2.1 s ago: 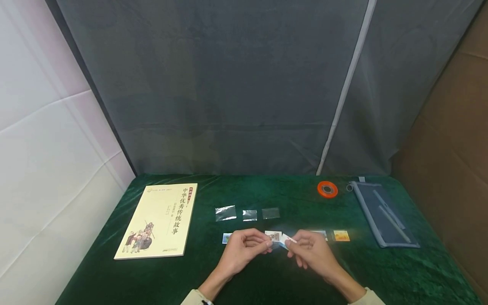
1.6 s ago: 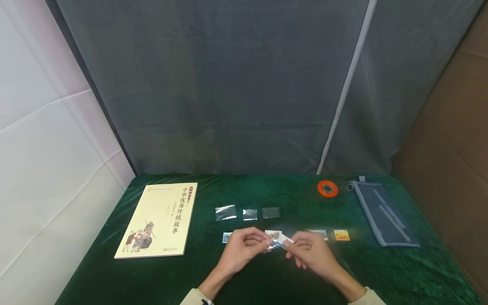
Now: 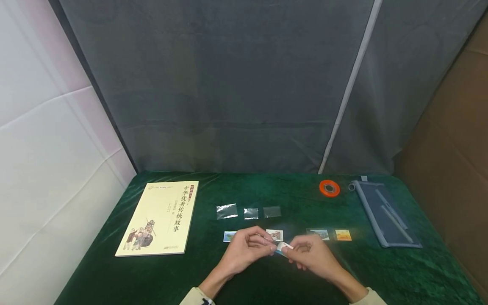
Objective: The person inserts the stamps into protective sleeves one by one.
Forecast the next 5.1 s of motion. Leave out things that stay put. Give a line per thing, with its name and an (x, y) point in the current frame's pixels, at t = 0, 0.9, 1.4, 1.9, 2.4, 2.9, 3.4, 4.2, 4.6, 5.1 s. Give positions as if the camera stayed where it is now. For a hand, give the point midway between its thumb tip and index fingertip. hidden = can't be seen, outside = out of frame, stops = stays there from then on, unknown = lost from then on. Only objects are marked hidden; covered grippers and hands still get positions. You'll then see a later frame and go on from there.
blue-green landscape stamp: (284, 249) (282, 250) (282, 253) (282, 254) (277, 239) (275, 242) (275, 245) (274, 245) (276, 249) (279, 252)

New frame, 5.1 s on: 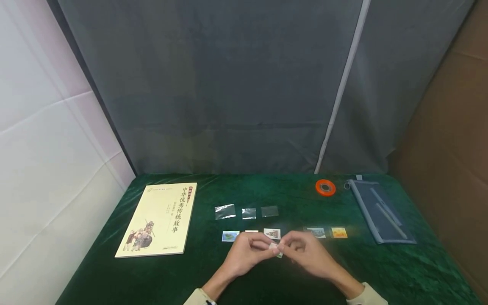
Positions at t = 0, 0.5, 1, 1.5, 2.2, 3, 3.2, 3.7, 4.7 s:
blue-green landscape stamp: (277, 250) (292, 236) (292, 233) stops
clear plastic stamp sleeve: (276, 249) (292, 236) (292, 233) stops
white stamp with brown picture: (272, 234) (272, 234) (272, 234) (272, 234) (272, 234) (271, 237) (272, 237) (278, 231) (286, 231)
clear plastic stamp sleeve: (269, 211) (269, 211) (269, 211) (269, 211) (269, 211) (268, 209) (268, 209) (262, 226) (272, 237)
left hand: (268, 248) (279, 230) (278, 228) (279, 227) (259, 210) (260, 207) (260, 207) (256, 221) (260, 235)
right hand: (269, 246) (283, 231) (283, 228) (283, 228) (266, 229) (262, 234) (263, 235) (270, 230) (276, 230)

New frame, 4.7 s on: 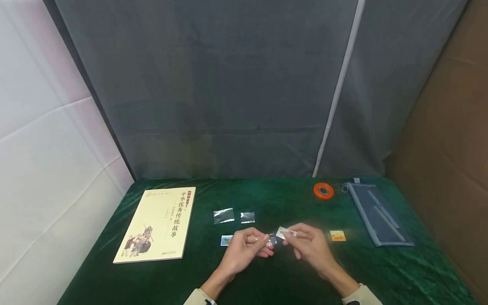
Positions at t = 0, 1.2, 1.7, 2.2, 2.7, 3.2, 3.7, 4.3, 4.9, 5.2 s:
white stamp with brown picture: (284, 234) (280, 237) (280, 241) (280, 241) (280, 243) (276, 241) (274, 241) (271, 242) stops
right hand: (274, 233) (273, 237) (271, 241) (271, 241) (270, 242) (272, 237) (272, 239) stops

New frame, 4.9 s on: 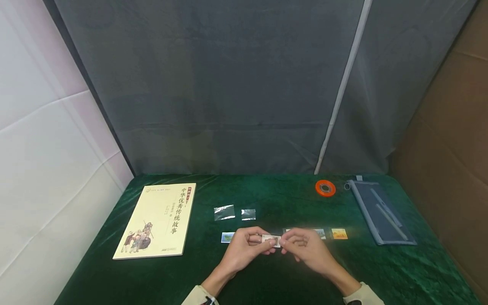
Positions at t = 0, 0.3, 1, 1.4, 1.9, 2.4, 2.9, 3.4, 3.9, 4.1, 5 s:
white stamp with orange picture: hidden hidden hidden hidden hidden hidden (252, 237) (250, 239) (252, 234) (254, 233) (288, 237)
clear plastic stamp sleeve: (248, 214) (248, 214) (248, 214) (248, 214) (248, 214) (248, 214) (248, 214) (248, 214) (248, 216) (245, 214) (275, 244)
left hand: (263, 240) (265, 242) (262, 236) (259, 227) (259, 228) (258, 227) (242, 212) (238, 211) (238, 211) (239, 212) (263, 240)
right hand: (270, 240) (270, 239) (270, 239) (263, 228) (261, 230) (261, 230) (245, 232) (241, 238) (241, 233) (243, 232) (273, 235)

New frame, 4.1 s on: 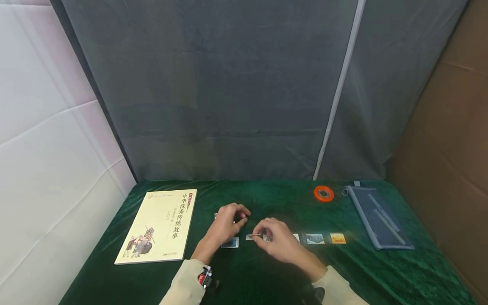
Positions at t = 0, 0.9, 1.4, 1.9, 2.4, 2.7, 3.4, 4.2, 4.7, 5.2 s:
white stamp with orange picture: (253, 237) (287, 241) (287, 245) (285, 246) (284, 250) (284, 249) (286, 247) (285, 250) stops
clear plastic stamp sleeve: (245, 218) (274, 246) stops
left hand: (239, 217) (262, 244) (263, 246) stops
right hand: (243, 236) (272, 239) (276, 242) (275, 242) (274, 246) (274, 246) (276, 245) (275, 248) stops

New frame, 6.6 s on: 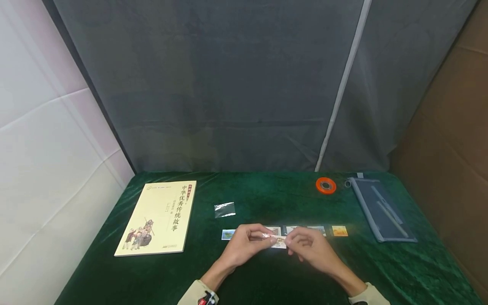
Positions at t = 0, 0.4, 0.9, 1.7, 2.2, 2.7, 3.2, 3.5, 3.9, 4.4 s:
white stamp with orange picture: (278, 242) (276, 244) (276, 245) (276, 248) (277, 245) (257, 229) (252, 232) (252, 231) (250, 233) hidden
clear plastic stamp sleeve: (271, 240) (274, 243) (275, 245) (276, 248) (276, 245) (257, 229) (250, 232) (251, 231) (248, 233) hidden
left hand: (265, 238) (266, 240) (267, 241) (267, 244) (267, 241) (244, 225) (237, 226) (236, 226) (229, 218) (216, 206)
right hand: (275, 241) (273, 242) (272, 243) (273, 244) (269, 241) (248, 222) (241, 225) (242, 227) (236, 225) (221, 233)

